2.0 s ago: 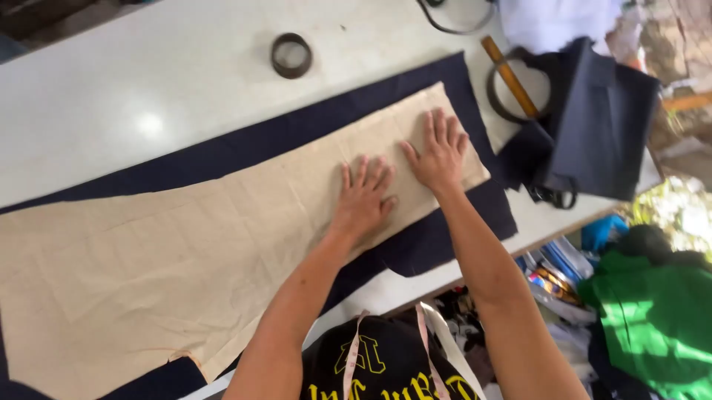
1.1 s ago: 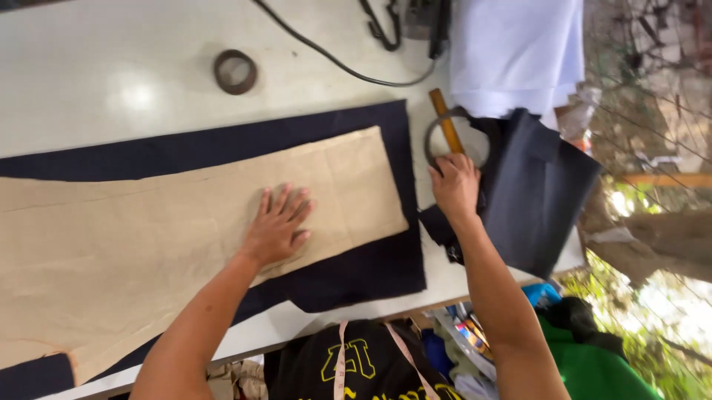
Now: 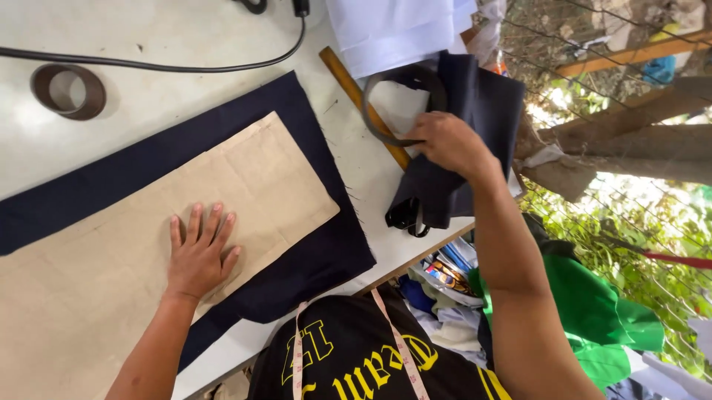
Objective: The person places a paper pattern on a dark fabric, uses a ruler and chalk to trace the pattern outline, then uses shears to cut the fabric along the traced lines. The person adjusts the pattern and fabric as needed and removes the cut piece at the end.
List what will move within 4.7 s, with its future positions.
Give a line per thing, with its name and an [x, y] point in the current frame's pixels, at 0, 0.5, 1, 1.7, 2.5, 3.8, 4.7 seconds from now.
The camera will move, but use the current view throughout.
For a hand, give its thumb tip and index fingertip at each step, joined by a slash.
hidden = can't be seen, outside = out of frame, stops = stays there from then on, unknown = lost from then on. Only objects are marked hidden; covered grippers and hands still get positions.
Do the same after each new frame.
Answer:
wooden ruler: [365, 109] [364, 107] [371, 148] [333, 120] [276, 208] stops
large dark metal ring: [404, 106] [411, 100] [411, 100] [411, 100] [411, 95] [277, 182] [277, 182]
black-handled shears: [409, 217] [409, 217] [409, 217] [409, 217] [409, 217] [353, 218] [427, 202]
small navy fabric scrap: [425, 191] [425, 191] [425, 191] [425, 191] [425, 191] [355, 203] [375, 210]
right hand: [412, 147]/[408, 140] [396, 162]/[401, 159] [388, 172]/[391, 151] [360, 172]/[359, 158] [380, 132]/[387, 115] [346, 225]/[351, 200] [424, 219]/[429, 199]

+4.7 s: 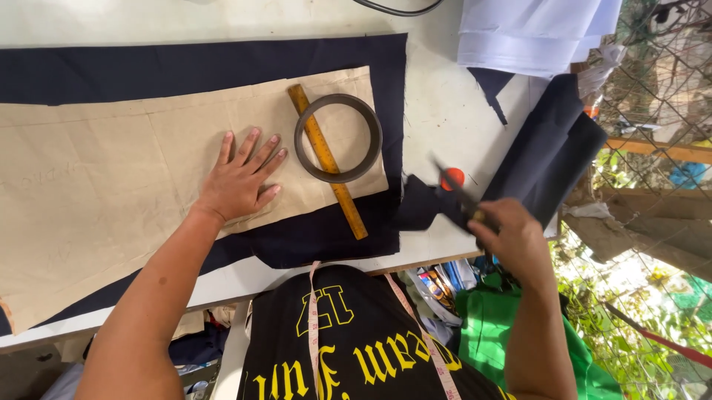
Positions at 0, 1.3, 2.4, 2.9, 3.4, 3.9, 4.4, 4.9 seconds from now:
wooden ruler: [328, 162] [328, 162] [328, 162] [326, 165] [352, 150] [242, 99] [87, 195] [87, 195]
large dark metal ring: [338, 138] [339, 135] [224, 169] stops
black-handled shears: [473, 210] [469, 171] stops
small navy fabric scrap: [421, 203] [421, 203] [426, 183] [426, 192] stops
left hand: [280, 187]/[287, 152] [133, 189]/[106, 180] [125, 193]/[96, 181] [128, 191]/[98, 181] outside outside outside outside
right hand: [469, 225]/[480, 209] [371, 126]/[383, 122] [386, 183]/[394, 176] [349, 212]/[355, 194] [352, 191]/[364, 183] [253, 169]/[256, 156] [118, 90]/[89, 56] outside

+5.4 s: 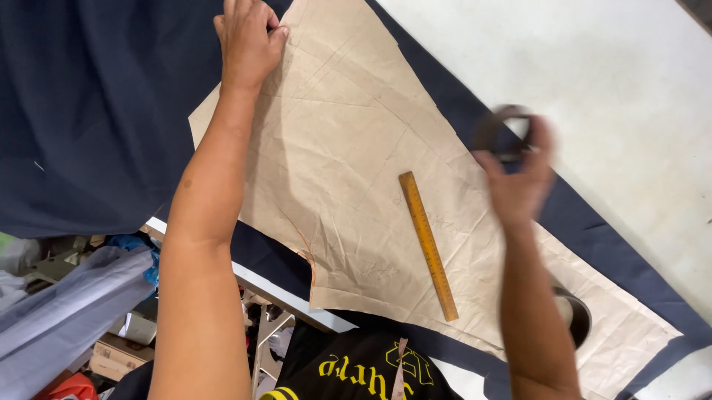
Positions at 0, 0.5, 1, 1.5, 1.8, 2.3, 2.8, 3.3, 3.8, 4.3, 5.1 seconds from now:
wooden ruler: [428, 246] [428, 246] [429, 235] [438, 244] [429, 261] [432, 265] [425, 264] [435, 275] [475, 327] [468, 330] [431, 332]
small dark metal ring: [506, 134] [334, 130] [343, 143] stops
small navy fabric scrap: outside outside outside outside outside outside outside outside outside [690, 356] [690, 356]
left hand: [284, 29]/[270, 32] [280, 28]/[268, 24] [365, 327]/[374, 311] [344, 320]/[351, 300] [405, 291]/[409, 266] [247, 192]/[219, 170] [247, 191]/[231, 170] [415, 356]/[417, 345] [469, 399]/[461, 387] [465, 399]/[460, 387] outside/[427, 393]
right hand: [478, 152]/[536, 118] [323, 161]/[346, 102] [424, 269]/[447, 252] [434, 273]/[441, 268] [429, 284]/[432, 283] [429, 289]/[430, 287] [426, 287]/[430, 282] [454, 342]/[453, 328] outside outside outside

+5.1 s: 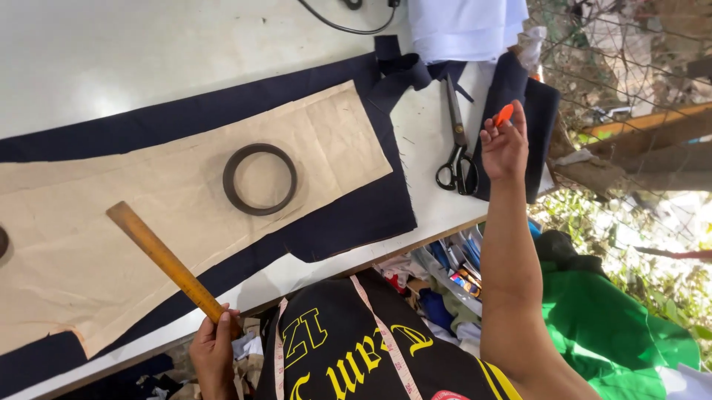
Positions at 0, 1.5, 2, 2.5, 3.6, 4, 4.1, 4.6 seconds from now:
wooden ruler: [176, 270] outside outside outside outside outside outside outside
black-handled shears: [458, 136] hidden hidden hidden [136, 220] stops
orange tailor's chalk: [504, 114] hidden hidden hidden outside outside outside outside
left hand: [225, 313]/[231, 307] [2, 386]/outside outside outside outside outside outside outside

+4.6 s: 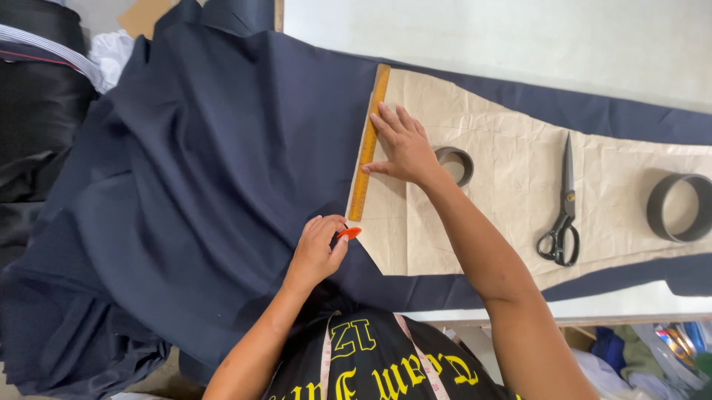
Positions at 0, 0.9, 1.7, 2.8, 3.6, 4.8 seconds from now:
wooden ruler: [369, 142] [367, 142] [368, 141] [367, 149] [371, 146] [380, 110]
orange tailor's chalk: [350, 232] [341, 184] [342, 182] [359, 133] [331, 209] hidden
left hand: [347, 239]/[343, 235] [341, 190]/[334, 186] [337, 188]/[333, 188] [357, 134]/[351, 142] [325, 213]/[319, 218] [365, 51]/[358, 61]
right hand: [362, 172]/[372, 116] [363, 175]/[369, 117] [359, 178]/[371, 115] [359, 190]/[369, 128] [363, 183]/[372, 121] [374, 148]/[385, 84]

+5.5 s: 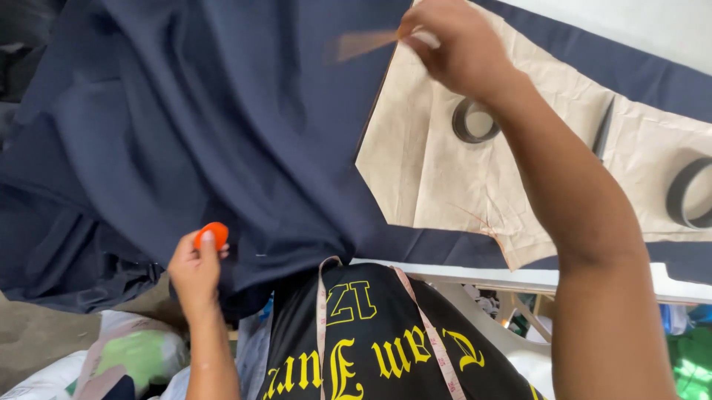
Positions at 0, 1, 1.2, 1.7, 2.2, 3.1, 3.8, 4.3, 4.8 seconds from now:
wooden ruler: [384, 39] [412, 181] [413, 178] [418, 184] [416, 175] stops
orange tailor's chalk: [211, 236] [399, 257] [413, 250] [403, 211] [402, 190] [383, 213] [405, 196] [393, 185] [341, 152]
left hand: [207, 232]/[212, 232] [398, 256]/[399, 253] [411, 248]/[410, 242] [400, 212]/[401, 207] [397, 194]/[398, 190] [385, 215]/[384, 207] [411, 194]/[409, 195] [397, 185]/[396, 188] [337, 158]/[339, 159]
right hand: [409, 36]/[411, 36] [428, 202]/[412, 176] [432, 203]/[408, 179] [447, 198]/[412, 186] [445, 191]/[409, 174] [446, 190]/[408, 173] stops

